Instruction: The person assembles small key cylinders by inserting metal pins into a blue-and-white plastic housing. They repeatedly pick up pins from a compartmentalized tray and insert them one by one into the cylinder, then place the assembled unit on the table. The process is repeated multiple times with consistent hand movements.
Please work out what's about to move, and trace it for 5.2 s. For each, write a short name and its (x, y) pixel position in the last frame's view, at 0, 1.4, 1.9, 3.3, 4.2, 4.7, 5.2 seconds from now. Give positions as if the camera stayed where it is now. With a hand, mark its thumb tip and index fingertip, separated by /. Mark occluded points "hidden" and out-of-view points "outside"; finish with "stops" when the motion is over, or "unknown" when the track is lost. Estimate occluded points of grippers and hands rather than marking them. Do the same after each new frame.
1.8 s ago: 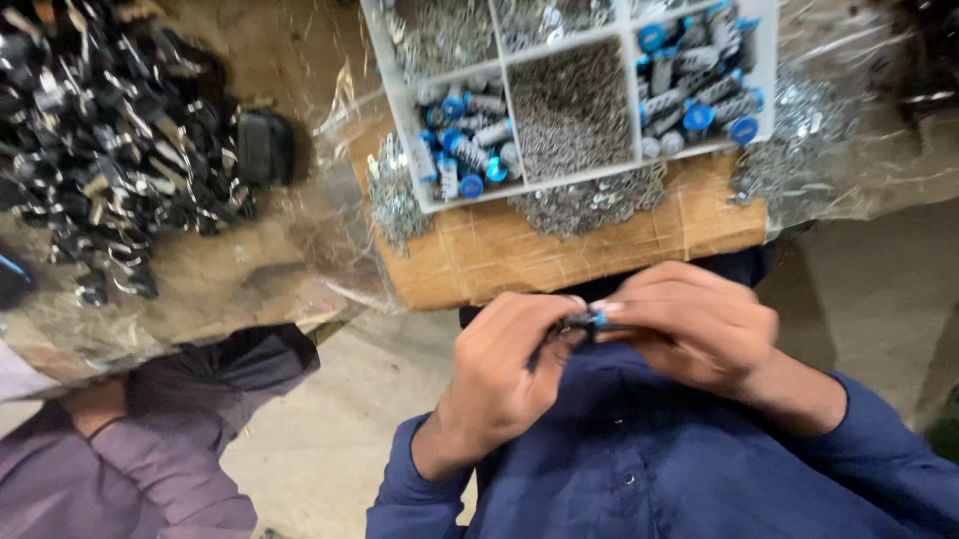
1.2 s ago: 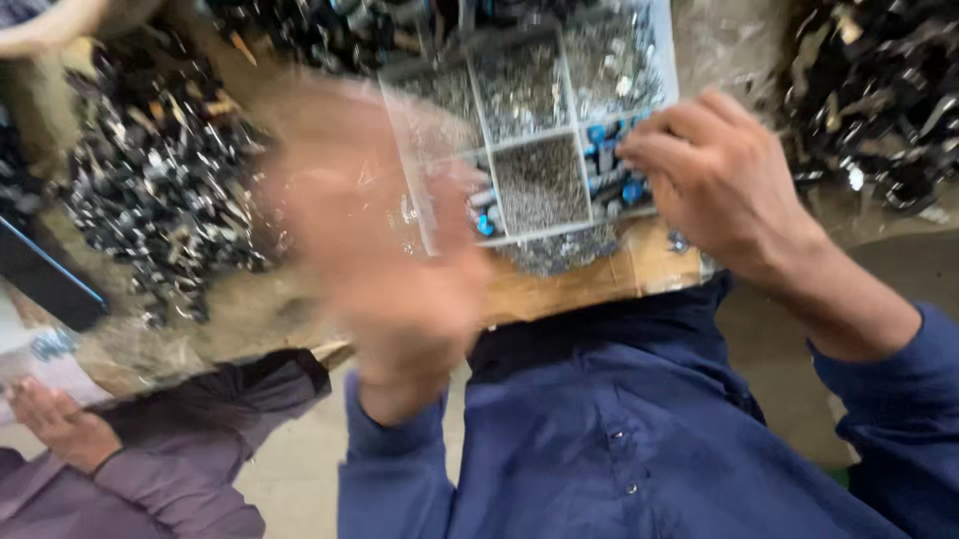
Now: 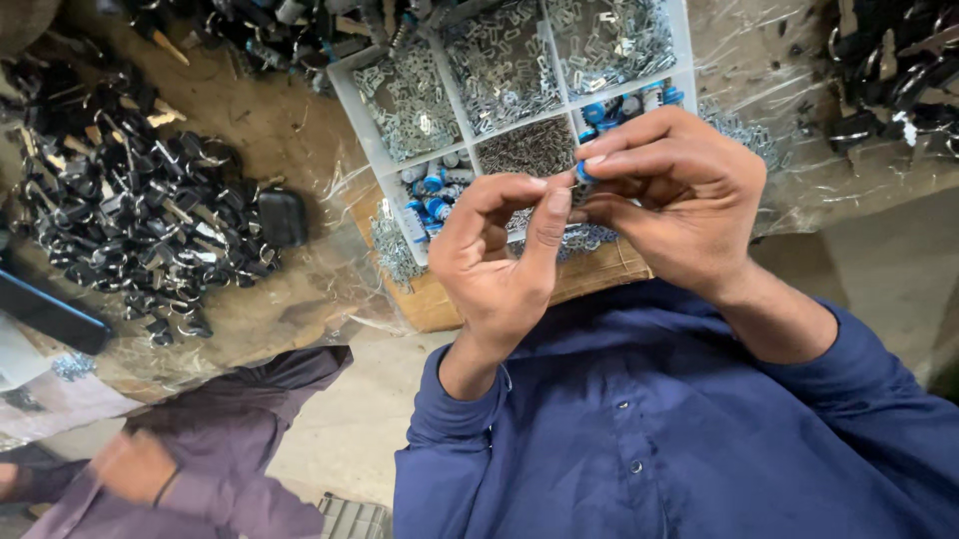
blue-capped grey lock cylinder: (581, 178) (563, 192) (556, 196) (572, 190) (567, 189) (560, 200) (558, 176)
left hand: (557, 197)/(542, 189) (545, 199)/(528, 194) (537, 206)/(520, 204) (540, 206)/(520, 187) (542, 205)/(521, 206) (539, 213)/(522, 214) (532, 190)/(518, 181)
right hand: (585, 197)/(597, 163) (574, 202)/(577, 178) (566, 206)/(565, 185) (579, 207)/(575, 164) (565, 199)/(583, 180) (562, 210)/(566, 186) (564, 189)/(563, 156)

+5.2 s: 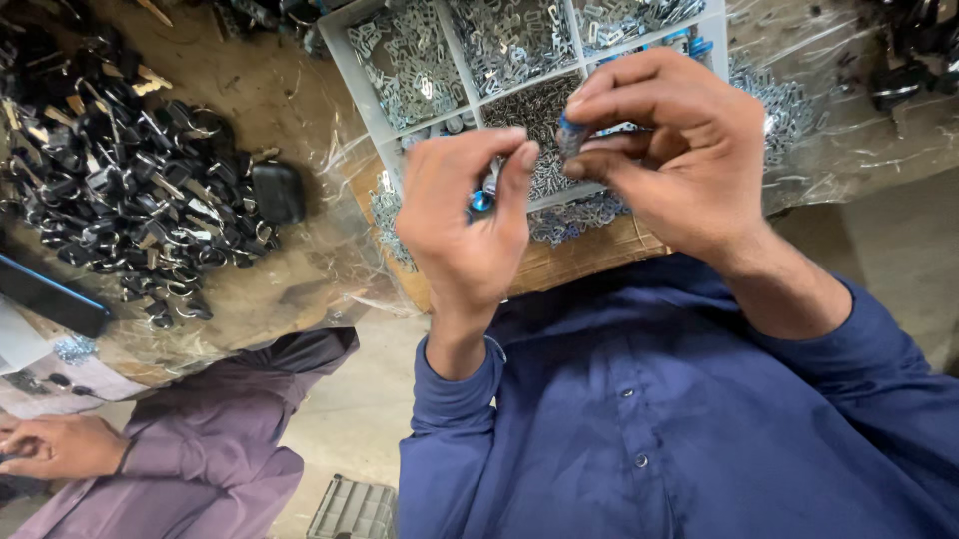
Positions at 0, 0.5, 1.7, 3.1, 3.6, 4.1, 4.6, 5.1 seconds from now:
blue-capped grey lock cylinder: (571, 138) (579, 135) (584, 142) (761, 298) (763, 300) (769, 286) outside (866, 258)
black-headed keys on a ring: hidden hidden hidden hidden hidden hidden (833, 246) (784, 234)
left hand: (542, 153)/(528, 143) (547, 158)/(528, 142) (550, 142)/(540, 125) unknown
right hand: (577, 153)/(578, 114) (586, 143)/(597, 116) (588, 152)/(595, 115) (755, 314)/(779, 290) (753, 317)/(778, 295) (762, 305)/(792, 275) (906, 297)/outside (840, 280)/(903, 235)

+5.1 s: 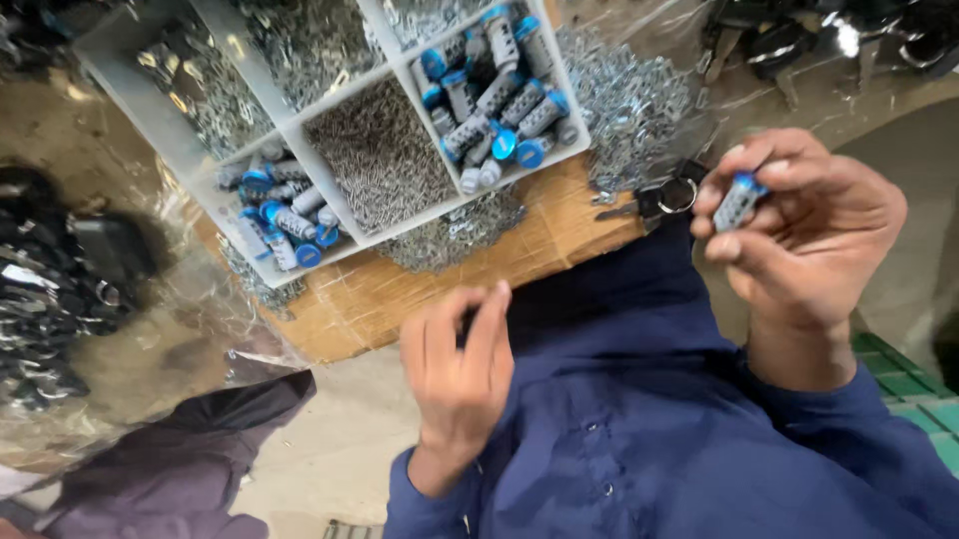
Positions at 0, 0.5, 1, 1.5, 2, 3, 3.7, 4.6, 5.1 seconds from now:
blue-capped grey lock cylinder: (736, 204) (696, 284) (621, 316) (548, 323) (489, 348) (498, 329) (523, 335) (503, 335) (517, 337)
left hand: (496, 302)/(504, 288) (567, 267)/(554, 222) (536, 307)/(544, 279) (526, 334)/(523, 328) (381, 333)/(342, 321) (457, 351)/(440, 355) (445, 325)/(427, 307) (486, 348)/(468, 347) (472, 335)/(446, 311)
right hand: (718, 233)/(763, 170) (675, 312)/(710, 265) (618, 335)/(623, 300) (558, 335)/(543, 299) (503, 360)/(478, 337) (510, 342)/(493, 308) (527, 349)/(511, 313) (513, 352)/(500, 319) (523, 363)/(505, 326)

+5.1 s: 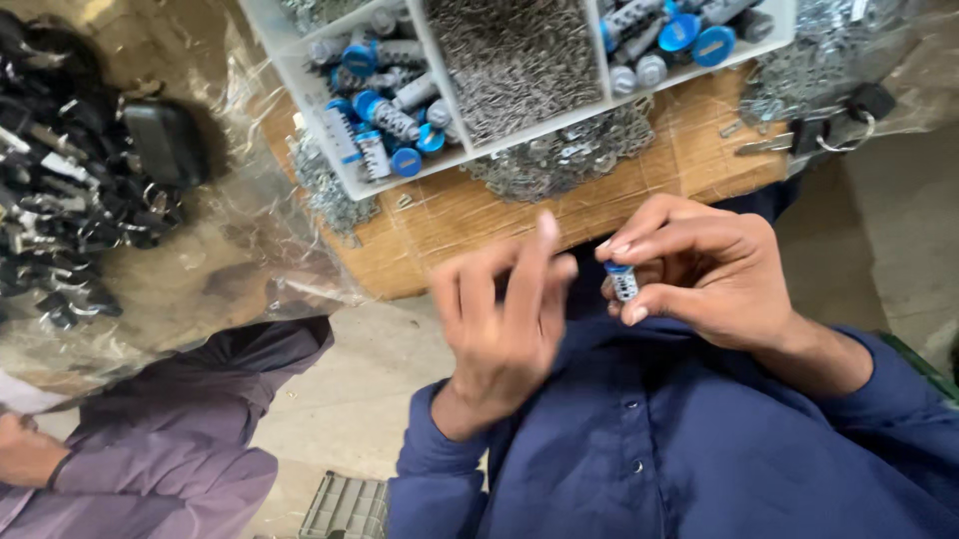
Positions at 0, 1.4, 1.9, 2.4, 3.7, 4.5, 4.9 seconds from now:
blue-capped grey lock cylinder: (623, 281) (557, 303) (564, 310) (575, 309) (572, 310) (620, 270) (638, 275)
left hand: (568, 274)/(549, 242) (529, 323)/(540, 310) (448, 237)/(396, 206) (451, 241)/(383, 206) (552, 306)/(532, 286) (606, 285)/(617, 281) (634, 291)/(665, 278)
right hand: (623, 312)/(613, 268) (570, 330)/(553, 291) (577, 331)/(557, 295) (590, 328)/(572, 291) (589, 340)/(568, 296) (628, 291)/(625, 242) (652, 293)/(647, 249)

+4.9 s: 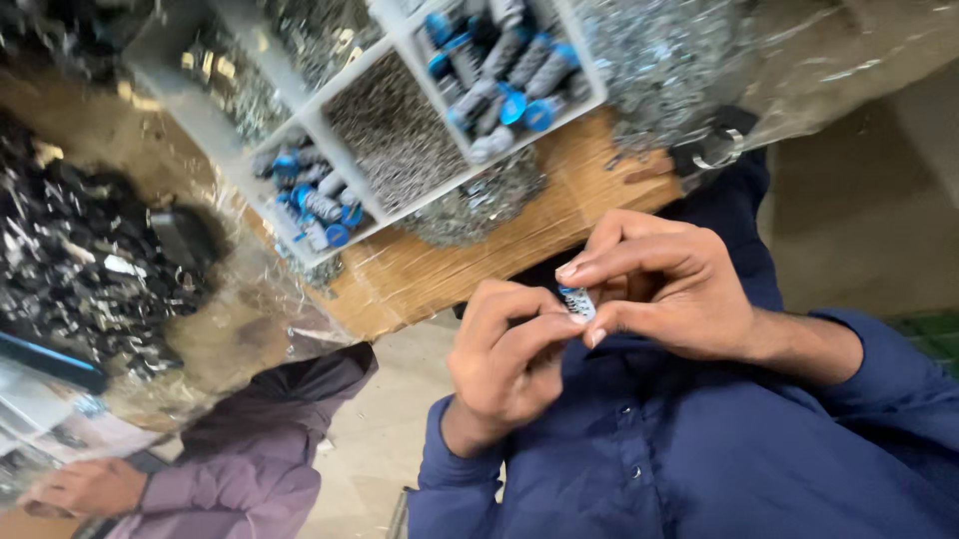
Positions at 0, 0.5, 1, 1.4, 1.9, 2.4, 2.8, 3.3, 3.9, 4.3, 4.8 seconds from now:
blue-capped grey lock cylinder: (577, 302) (596, 315) (905, 178) (503, 347) (550, 395) hidden hidden hidden hidden hidden hidden
black-headed keys on a ring: (707, 151) (707, 151) (724, 158) (413, 383) (502, 448) (590, 413) hidden hidden hidden hidden hidden
blue-capped grey lock cylinder: hidden hidden hidden hidden hidden hidden hidden hidden (394, 78) (408, 62) (398, 82)
left hand: (565, 320)/(573, 310) (621, 335)/(603, 306) (687, 205)/(690, 168) (468, 358)/(443, 360) (549, 423)/(515, 419) (644, 427)/(617, 350) (297, 373)/(254, 331) (409, 110)/(391, 105) (373, 130)/(355, 124) (381, 101)/(361, 94) (376, 101)/(352, 112)
right hand: (595, 317)/(579, 278) (633, 332)/(613, 297) (907, 181)/(917, 157) (520, 340)/(509, 335) (591, 377)/(563, 381) (621, 337)/(629, 329) (532, 131)/(478, 116) (509, 96)/(478, 74) (410, 95)/(384, 44) (428, 95)/(394, 19) (407, 102)/(394, 51)

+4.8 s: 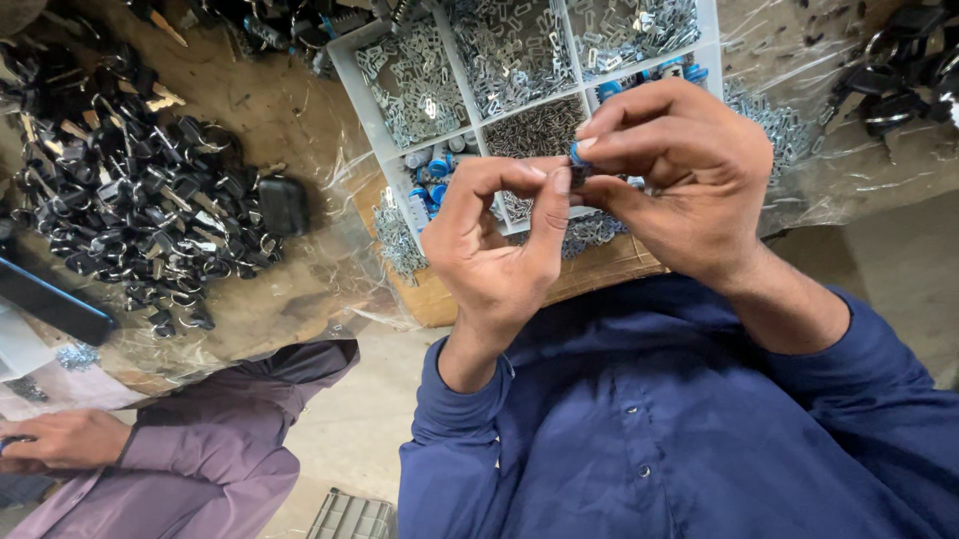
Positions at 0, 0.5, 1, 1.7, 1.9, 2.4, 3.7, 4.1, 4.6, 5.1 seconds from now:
blue-capped grey lock cylinder: (578, 165) (583, 133) (584, 139) (586, 155) (579, 164) (577, 137) (571, 164) (577, 131) (576, 124) (565, 151)
left hand: (561, 176)/(539, 180) (562, 162)/(552, 152) (567, 162)/(554, 163) (559, 170)/(544, 159) (560, 169)/(541, 163) (553, 157)/(544, 154) (554, 167)/(544, 172) (557, 166)/(543, 159) (552, 157)/(547, 144) (550, 164)/(540, 161)
right hand: (576, 179)/(589, 143) (594, 157)/(596, 108) (596, 156)/(602, 119) (578, 164)/(602, 139) (578, 170)/(596, 145) (581, 149)/(590, 105) (560, 177)/(580, 148) (579, 149)/(590, 104) (583, 150)/(593, 102) (572, 159)/(588, 135)

